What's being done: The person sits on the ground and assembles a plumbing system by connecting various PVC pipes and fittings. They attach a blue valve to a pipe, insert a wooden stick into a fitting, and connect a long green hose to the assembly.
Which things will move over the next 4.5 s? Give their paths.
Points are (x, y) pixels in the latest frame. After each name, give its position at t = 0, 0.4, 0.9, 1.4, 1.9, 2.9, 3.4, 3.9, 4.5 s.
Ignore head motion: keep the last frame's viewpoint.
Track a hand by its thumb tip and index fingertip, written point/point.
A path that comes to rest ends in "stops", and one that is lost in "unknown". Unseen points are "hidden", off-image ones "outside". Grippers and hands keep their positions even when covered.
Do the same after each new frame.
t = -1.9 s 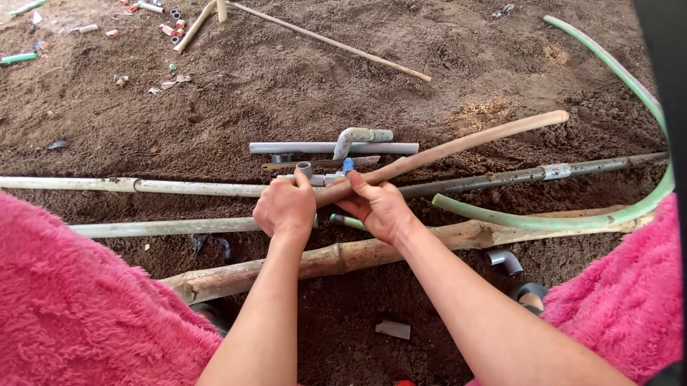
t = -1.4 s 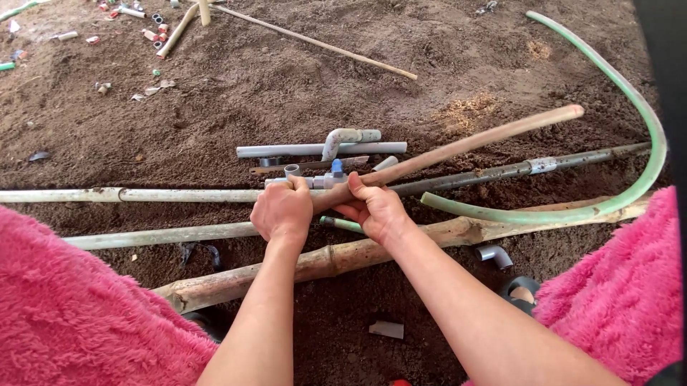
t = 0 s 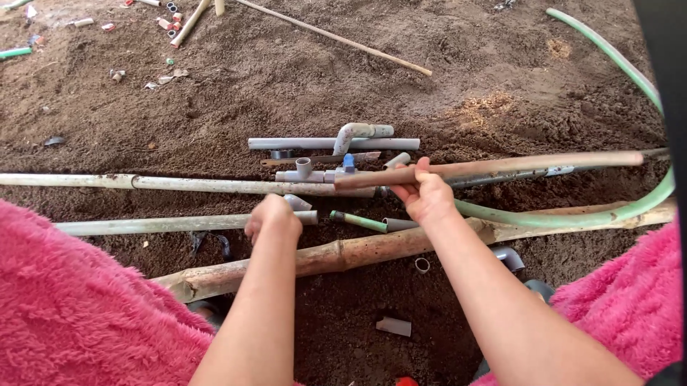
brown stick-like tube: (488, 167) (421, 175) (483, 161) (479, 186) (468, 176) (462, 188) (458, 191) (451, 190) (455, 186)
long grey PVC pipe: (182, 223) (181, 220) (187, 210) (196, 202) (197, 200) (197, 212) (193, 210) (189, 211) (194, 206)
left hand: (282, 220)/(259, 227) (306, 208)/(289, 219) (295, 187)/(295, 201) (316, 171)/(312, 178) (319, 168)/(313, 170) (310, 175)/(323, 185) (302, 180)/(306, 191) (303, 183)/(303, 194) (313, 177)/(310, 192)
right hand: (426, 155)/(414, 164) (385, 161)/(382, 175) (375, 170)/(379, 172) (391, 163)/(387, 171) (389, 164)/(382, 167) (336, 202)/(333, 195) (326, 201)/(325, 189) (325, 200)/(325, 190) (331, 184)/(331, 187)

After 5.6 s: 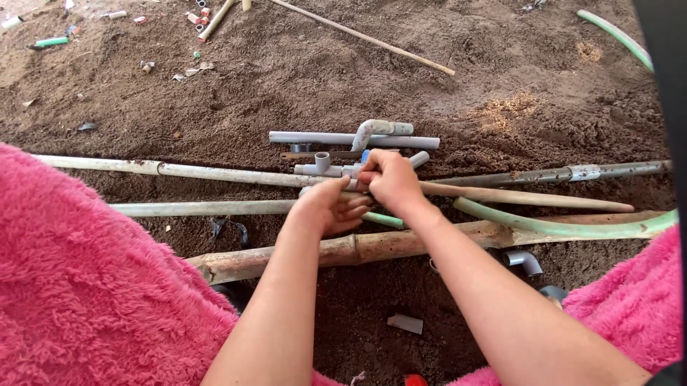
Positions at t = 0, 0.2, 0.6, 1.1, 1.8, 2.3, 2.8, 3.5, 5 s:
brown stick-like tube: (488, 195) (491, 196) (490, 200) (494, 203) (484, 202) (469, 205) (472, 200) (457, 207) (498, 213)
left hand: (343, 172)/(356, 197) (358, 167)/(357, 171) (351, 176)/(355, 160) (358, 181)/(355, 166) (335, 168)/(345, 166) (315, 181)/(326, 181) (319, 169)/(327, 168) (317, 180)/(318, 191) (305, 184)/(316, 190)
right hand: (363, 175)/(359, 175) (366, 169)/(370, 159) (354, 171)/(362, 164) (354, 172)/(366, 169) (354, 180)/(356, 188) (343, 197)/(351, 194) (347, 180)/(345, 191) (339, 203)/(341, 196) (335, 198)/(347, 190)

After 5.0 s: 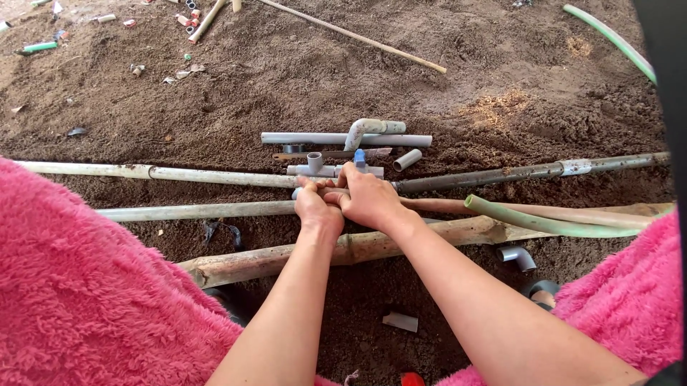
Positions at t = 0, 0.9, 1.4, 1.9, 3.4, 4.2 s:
brown stick-like tube: (494, 208) (486, 201) (478, 207) (456, 201) (496, 184) (486, 203)
left hand: (300, 182)/(312, 188) (325, 166)/(336, 165) (315, 168)/(330, 176) (296, 170)/(320, 171) (315, 196)/(308, 213) (312, 169)/(313, 188)
right hand: (330, 196)/(342, 187) (355, 171)/(357, 186) (339, 188)/(348, 188) (334, 196)/(346, 180) (366, 208)/(360, 197) (355, 196)/(355, 186)

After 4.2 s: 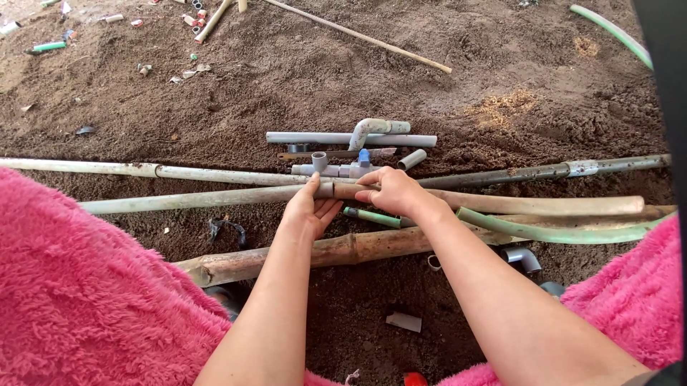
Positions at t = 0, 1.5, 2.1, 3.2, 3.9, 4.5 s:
brown stick-like tube: (488, 204) (489, 200) (497, 202) (502, 200) stops
long grey PVC pipe: (206, 198) (219, 199) (226, 199) stops
left hand: (314, 170)/(316, 189) (343, 169)/(346, 183) (344, 167)/(345, 183) (339, 164)/(347, 184) (335, 157)/(349, 180) (342, 165)/(352, 186)
right hand: (357, 197)/(357, 187) (359, 199)/(360, 186) (370, 200)/(366, 187) (367, 188)/(362, 189) (366, 182)/(361, 179) (363, 187)/(363, 188)

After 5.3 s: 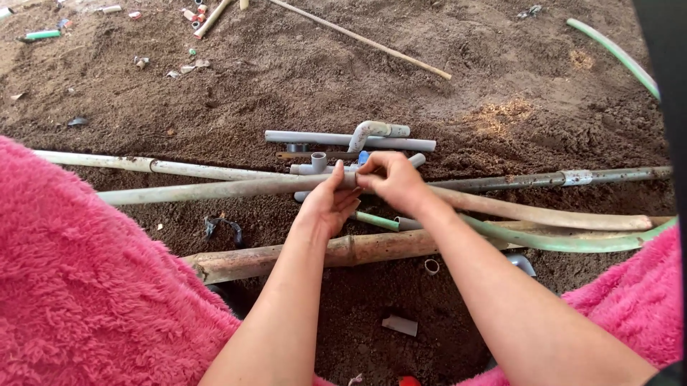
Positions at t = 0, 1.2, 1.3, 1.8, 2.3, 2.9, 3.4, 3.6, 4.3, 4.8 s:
brown stick-like tube: (502, 209) (505, 210) (505, 211) (502, 213) (500, 217) (478, 210) (490, 214) stops
long grey PVC pipe: (228, 189) (228, 191) (228, 192) (228, 200) (225, 205) (166, 197) (215, 95) (264, 91) (253, 203) (189, 247)
left hand: (339, 156)/(351, 177) (340, 159)/(339, 187) (340, 162)/(337, 188) (359, 178)/(349, 191) (354, 188)/(348, 194) (317, 192)/(303, 197) (296, 199)/(283, 188) (242, 196)/(244, 185) (258, 153)/(252, 129) (290, 222)/(283, 227)
right hand: (359, 184)/(360, 176) (356, 186)/(357, 176) (355, 189)/(355, 177) (365, 206)/(362, 193) (357, 211)/(354, 199) (352, 216)/(350, 201) (361, 110)/(357, 118) (416, 58)/(394, 72) (284, 242)/(283, 252) (367, 186)/(371, 190)

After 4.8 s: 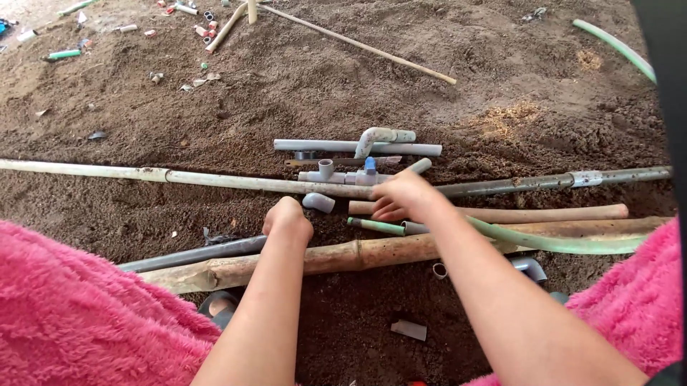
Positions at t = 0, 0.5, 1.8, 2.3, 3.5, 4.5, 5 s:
long grey PVC pipe: (199, 255) (200, 253) (225, 230) (231, 228) (236, 231) (236, 241) (239, 246)
long green hose: (635, 244) (635, 244) (635, 244) (635, 244) (654, 181) (665, 180) (674, 169)
left hand: (296, 229)/(290, 233) (297, 243)/(282, 229) (343, 183)/(336, 204) (333, 177)/(325, 200) (339, 185)/(335, 205) (368, 191)/(348, 214) (362, 195)/(346, 216)
right hand: (368, 191)/(373, 195) (336, 219)/(337, 222) (344, 186)/(345, 194) (447, 233)/(476, 216) (368, 212)/(365, 208) (372, 216)/(375, 214) (420, 171)/(426, 185)

